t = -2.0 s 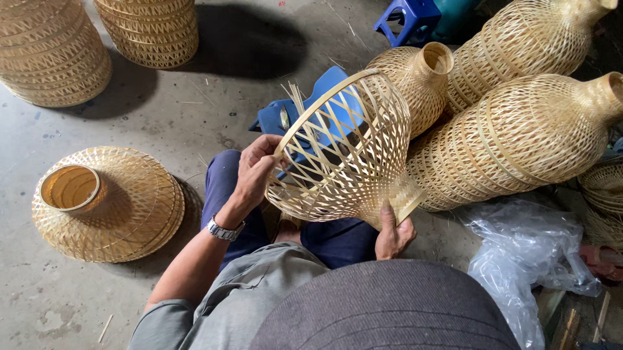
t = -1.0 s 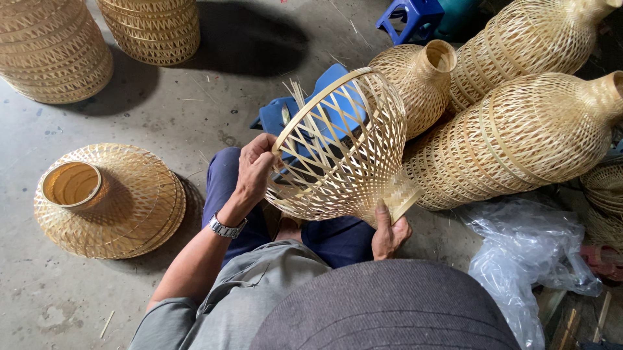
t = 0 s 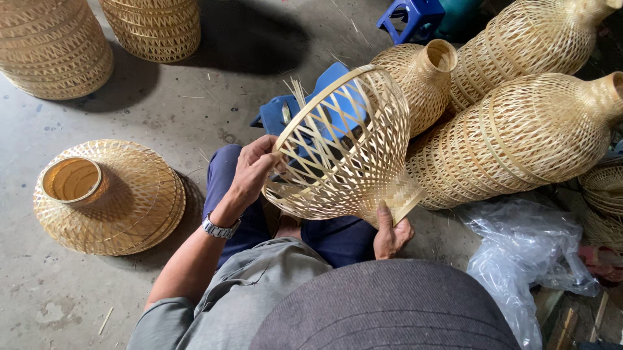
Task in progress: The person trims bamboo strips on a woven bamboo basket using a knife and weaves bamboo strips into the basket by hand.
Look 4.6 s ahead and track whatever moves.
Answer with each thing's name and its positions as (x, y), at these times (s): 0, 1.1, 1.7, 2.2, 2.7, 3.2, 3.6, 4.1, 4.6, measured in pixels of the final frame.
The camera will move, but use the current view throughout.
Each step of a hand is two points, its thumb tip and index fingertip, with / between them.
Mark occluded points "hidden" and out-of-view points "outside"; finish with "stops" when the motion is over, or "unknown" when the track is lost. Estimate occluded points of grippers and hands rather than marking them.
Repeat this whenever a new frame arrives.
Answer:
funnel-shaped woven bamboo basket: (349, 156) (343, 163) (335, 166) (334, 161) (341, 156) (347, 154) (346, 154) (350, 153) (358, 149)
left hand: (278, 155)/(288, 150) (290, 155)/(296, 144) (272, 140)/(288, 138) (276, 139)/(285, 137) (276, 147)/(282, 142) (287, 148)/(293, 129) (282, 155)/(292, 137) (284, 155)/(290, 141) (292, 149)/(292, 138)
right hand: (384, 206)/(381, 214) (390, 202)/(385, 210) (383, 193)/(383, 208) (383, 195)/(382, 191) (383, 194)/(380, 212) (391, 197)/(380, 197) (386, 198)/(383, 191) (386, 199)/(384, 192) (385, 206)/(382, 231)

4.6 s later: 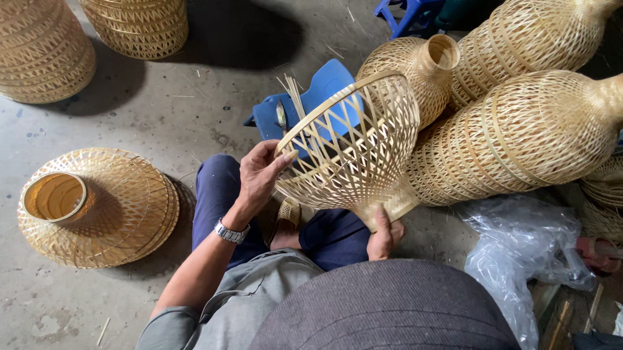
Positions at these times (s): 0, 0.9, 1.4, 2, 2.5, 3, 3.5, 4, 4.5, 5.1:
funnel-shaped woven bamboo basket: (355, 154) (357, 160) (357, 162) (359, 161) (349, 163) (351, 165) (303, 77) (255, 24) (278, 56) (283, 63)
knife with wooden handle: (282, 121) (282, 121) (282, 121) (282, 121) (282, 121) (282, 121) (282, 121) (282, 121) (296, 112) (331, 142)
left hand: (287, 157)/(288, 145) (298, 144)/(303, 131) (303, 136)/(298, 139) (295, 142)/(299, 143) (292, 139)/(285, 143) (269, 121)/(271, 117) (247, 86)/(252, 82) (250, 84)/(247, 86) (254, 95)/(252, 96) (274, 104)/(271, 104)
right hand: (384, 209)/(380, 234) (400, 209)/(382, 214) (395, 213)/(380, 222) (395, 212)/(386, 215) (388, 210)/(379, 214) (391, 213)/(394, 205) (377, 124)/(371, 117) (297, 149)/(303, 144) (292, 144)/(300, 128) (322, 161)/(321, 160)

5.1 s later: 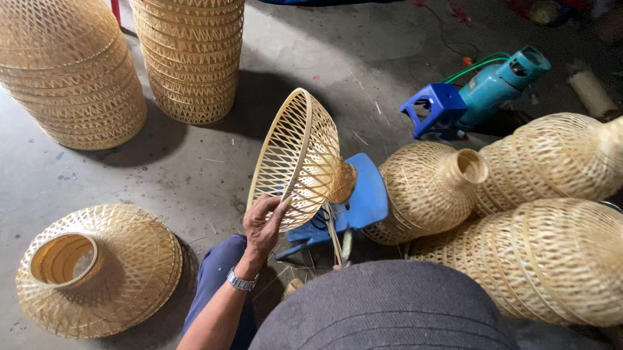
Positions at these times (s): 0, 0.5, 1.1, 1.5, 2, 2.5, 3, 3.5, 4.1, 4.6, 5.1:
funnel-shaped woven bamboo basket: (302, 160) (357, 189) (427, 223) (415, 222) (383, 199) (374, 204) (368, 206) (379, 217) (373, 206) (357, 200) (343, 213)
knife with wooden handle: (346, 255) (439, 315) outside hidden hidden hidden hidden hidden hidden outside outside
left hand: (287, 203)/(284, 202) (301, 204)/(309, 206) (335, 233)/(352, 221) (347, 258)/(361, 241) (345, 257)/(357, 244) (339, 263)/(348, 247) (339, 265)/(348, 248) (335, 259)/(344, 245) (338, 264)/(344, 251) (331, 258)/(332, 248) (332, 262)/(332, 246)
right hand: (333, 242)/(332, 239) (409, 284)/(409, 266) (410, 316)/(411, 286) (400, 309)/(406, 271) (376, 283)/(397, 250) (354, 280)/(380, 251) (355, 275)/(365, 257) (356, 267)/(360, 244) (362, 284)/(370, 269) (360, 257)/(368, 263) (351, 255)/(352, 259)

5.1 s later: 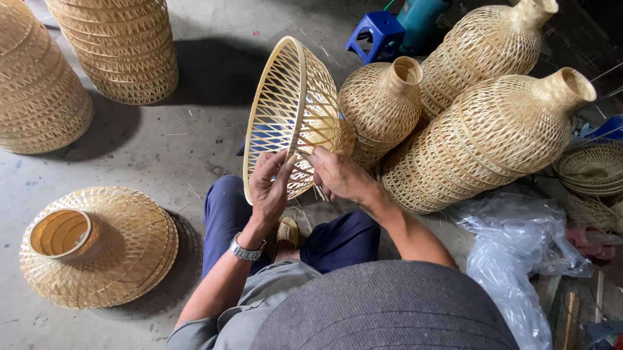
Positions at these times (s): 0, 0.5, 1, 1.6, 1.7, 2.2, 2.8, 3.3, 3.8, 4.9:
funnel-shaped woven bamboo basket: (295, 119) (311, 132) (317, 145) (317, 138) (314, 127) (320, 124) (339, 131) (327, 119) (306, 109) (279, 110)
knife with wooden handle: (346, 187) (352, 213) (352, 214) (345, 226) (340, 229) (338, 229) (336, 221) (341, 216) (341, 218) (323, 226)
left hand: (294, 163)/(292, 151) (296, 157)/(295, 155) (303, 164)/(301, 165) (312, 169)/(308, 164) (315, 172)/(310, 166) (302, 161)/(301, 156) (297, 159)/(301, 152) (289, 160)/(291, 151) (293, 168)/(292, 160) (286, 174)/(279, 162)
right hand: (311, 158)/(314, 165) (312, 161)/(311, 174) (317, 169)/(314, 179) (322, 181)/(318, 191) (321, 183)/(315, 188) (324, 182)/(315, 187) (313, 199)/(330, 165) (322, 193)/(340, 159) (325, 186)/(328, 189) (307, 177)/(299, 187)

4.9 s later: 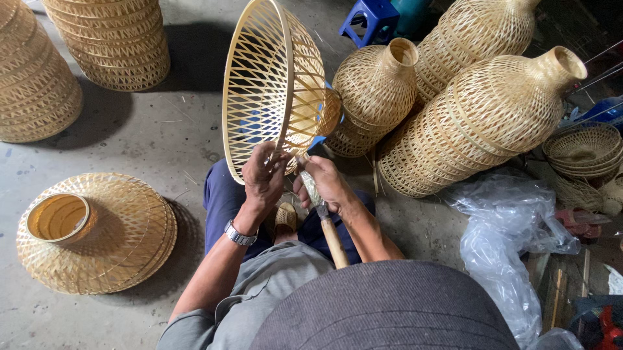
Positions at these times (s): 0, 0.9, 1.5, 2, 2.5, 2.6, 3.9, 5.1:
funnel-shaped woven bamboo basket: (277, 92) (303, 107) (292, 105) (295, 108) (341, 123) (338, 116) (308, 142) (316, 178)
knife with wooden handle: (321, 210) (325, 197) (318, 193) (321, 197) (345, 214) (378, 205) (395, 163) (366, 276)
left hand: (285, 157)/(279, 145) (272, 131)/(280, 127) (281, 141)/(288, 133) (289, 146)/(295, 137) (293, 139)/(301, 136) (292, 136)/(301, 133) (237, 147)/(241, 126) (271, 215)/(305, 181)
right hand: (306, 161)/(297, 171) (304, 172)/(308, 148) (298, 168)/(299, 136) (299, 172)/(298, 147) (315, 191)/(315, 172) (364, 174)/(365, 155) (373, 145)/(381, 145) (343, 236)/(341, 202)

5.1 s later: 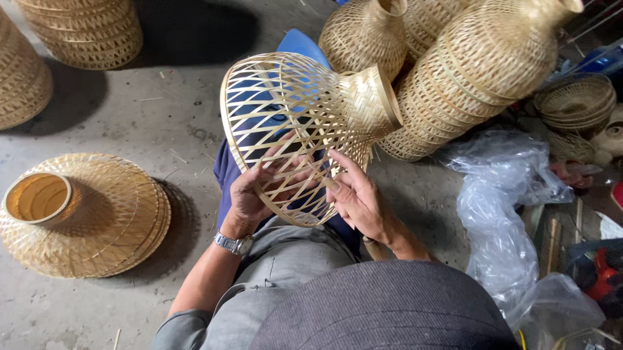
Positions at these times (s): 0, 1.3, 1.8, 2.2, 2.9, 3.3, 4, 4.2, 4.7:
funnel-shaped woven bamboo basket: (302, 128) (318, 136) (314, 134) (313, 135) (315, 135) stops
knife with wooden handle: (360, 222) (377, 223) (396, 210) (398, 217) (395, 212) (397, 208) (387, 204) (387, 206) (401, 206)
left hand: (258, 167)/(292, 136) (284, 182)/(313, 148) (278, 181)/(315, 152) (284, 183)/(314, 149) (281, 178)/(315, 152) (282, 175)/(318, 157) (282, 177)/(319, 155) (280, 178)/(319, 153) (275, 173)/(314, 150)
right hand: (334, 183)/(330, 153) (345, 177)/(347, 149) (365, 175)/(377, 139) (339, 191)/(344, 150) (348, 189)/(334, 162) (352, 191)/(339, 165) (352, 187)/(345, 156) (350, 189)/(346, 153) (344, 190)/(335, 166)

